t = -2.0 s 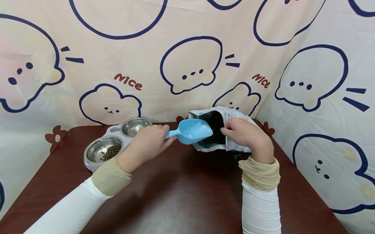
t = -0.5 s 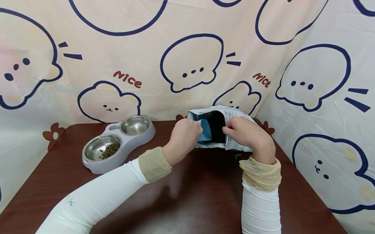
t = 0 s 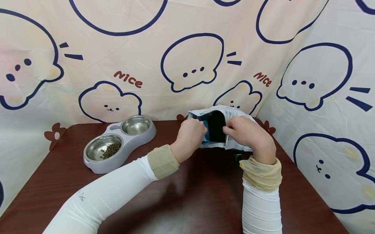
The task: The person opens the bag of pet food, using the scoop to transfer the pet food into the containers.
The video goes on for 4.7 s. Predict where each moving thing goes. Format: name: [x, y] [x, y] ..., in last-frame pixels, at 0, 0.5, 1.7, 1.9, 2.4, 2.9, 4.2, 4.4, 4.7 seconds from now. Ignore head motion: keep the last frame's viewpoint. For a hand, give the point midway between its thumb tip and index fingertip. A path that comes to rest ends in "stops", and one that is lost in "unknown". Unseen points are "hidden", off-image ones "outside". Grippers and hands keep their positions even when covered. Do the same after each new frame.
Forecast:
light blue plastic scoop: [205, 131] [208, 132] [208, 131] [208, 130] [208, 127] [204, 128] [167, 130] [150, 130] [127, 130]
left hand: [190, 136] [194, 137] [194, 137] [193, 136] [188, 136] [181, 139] [143, 144] [126, 145] [104, 144]

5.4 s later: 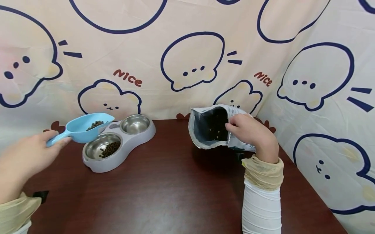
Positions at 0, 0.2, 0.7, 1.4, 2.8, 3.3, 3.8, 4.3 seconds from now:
light blue plastic scoop: [86, 128] [83, 129] [85, 135] [88, 144] [90, 144] [89, 142] [89, 137] [116, 131]

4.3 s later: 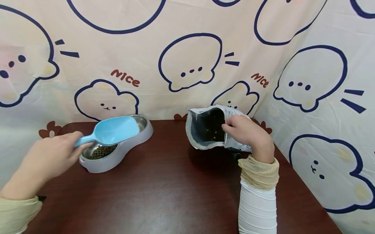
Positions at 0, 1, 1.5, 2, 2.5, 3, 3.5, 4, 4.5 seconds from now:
light blue plastic scoop: [114, 131] [197, 127] [201, 129] [203, 131] [207, 131] [207, 132] [208, 135] [207, 132] [207, 130]
left hand: [80, 147] [175, 131] [187, 133] [192, 137] [196, 137] [197, 138] [197, 139] [192, 138] [189, 138]

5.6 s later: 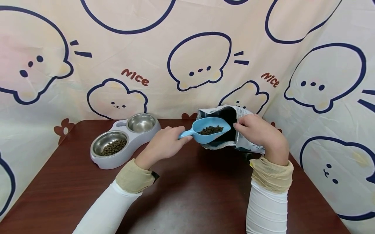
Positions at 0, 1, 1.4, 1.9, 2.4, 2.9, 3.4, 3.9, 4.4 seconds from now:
light blue plastic scoop: [208, 130] [145, 121] [119, 118] [103, 129] [93, 137] [92, 142] [92, 141] stops
left hand: [182, 140] [122, 133] [96, 137] [78, 147] [66, 154] [63, 156] [64, 153] [64, 151] [69, 147]

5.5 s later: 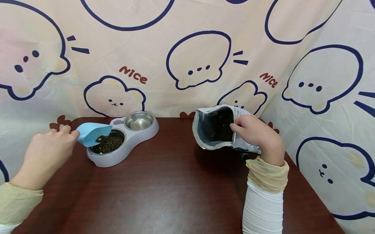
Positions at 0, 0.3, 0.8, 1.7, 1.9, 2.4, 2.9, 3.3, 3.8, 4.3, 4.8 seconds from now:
light blue plastic scoop: [91, 134] [91, 131] [97, 125] [162, 124] [177, 125] [201, 127] [205, 127] [207, 126] [210, 128] [213, 127] [213, 131]
left hand: [65, 138] [64, 135] [68, 134] [134, 137] [149, 137] [173, 135] [182, 131] [188, 131] [198, 133] [203, 133] [202, 136]

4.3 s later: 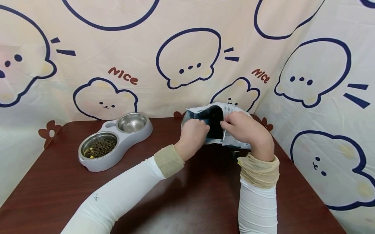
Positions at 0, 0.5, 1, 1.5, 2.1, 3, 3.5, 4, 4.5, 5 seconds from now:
light blue plastic scoop: [206, 126] [206, 129] [208, 132] [208, 132] [207, 129] [207, 125] [202, 123] [193, 124] [166, 113] [129, 106]
left hand: [196, 133] [196, 135] [194, 136] [195, 136] [191, 134] [186, 134] [179, 134] [167, 137] [139, 128] [110, 118]

